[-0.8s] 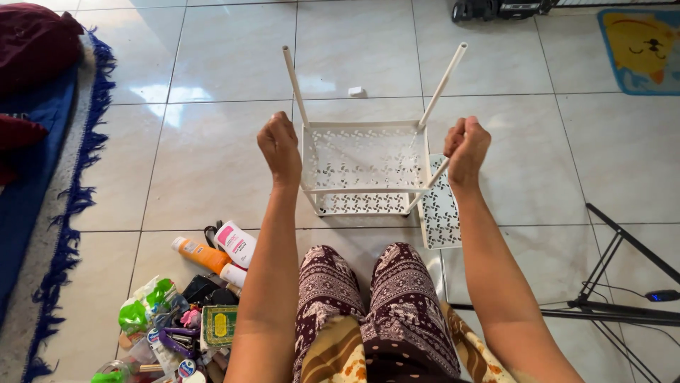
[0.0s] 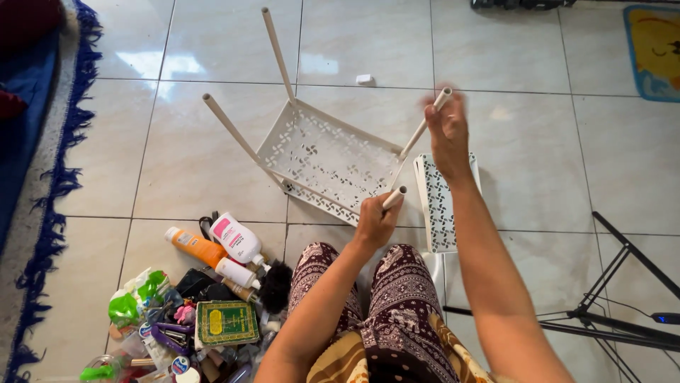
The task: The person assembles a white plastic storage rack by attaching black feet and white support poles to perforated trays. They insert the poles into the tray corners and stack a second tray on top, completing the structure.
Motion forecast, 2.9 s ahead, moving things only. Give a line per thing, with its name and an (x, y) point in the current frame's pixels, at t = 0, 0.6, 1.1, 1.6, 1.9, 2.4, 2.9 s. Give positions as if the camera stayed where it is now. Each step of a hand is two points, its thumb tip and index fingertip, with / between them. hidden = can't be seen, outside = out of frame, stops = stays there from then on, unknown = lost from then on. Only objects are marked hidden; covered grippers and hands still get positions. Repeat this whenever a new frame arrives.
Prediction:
white plastic rack with poles: (331, 157) (367, 129) (363, 129) (362, 127) (364, 127) (345, 136) (359, 134)
left hand: (400, 197)/(393, 217) (334, 155)/(324, 156) (327, 153)/(330, 175) (325, 147)/(323, 175) (341, 165)/(303, 153) (321, 173)/(328, 187) (302, 155)/(300, 157)
right hand: (431, 105)/(432, 102) (401, 152)/(408, 182) (403, 153)/(401, 180) (392, 166)/(394, 180) (375, 196)/(369, 193) (429, 119)/(460, 96) (436, 137)/(436, 138)

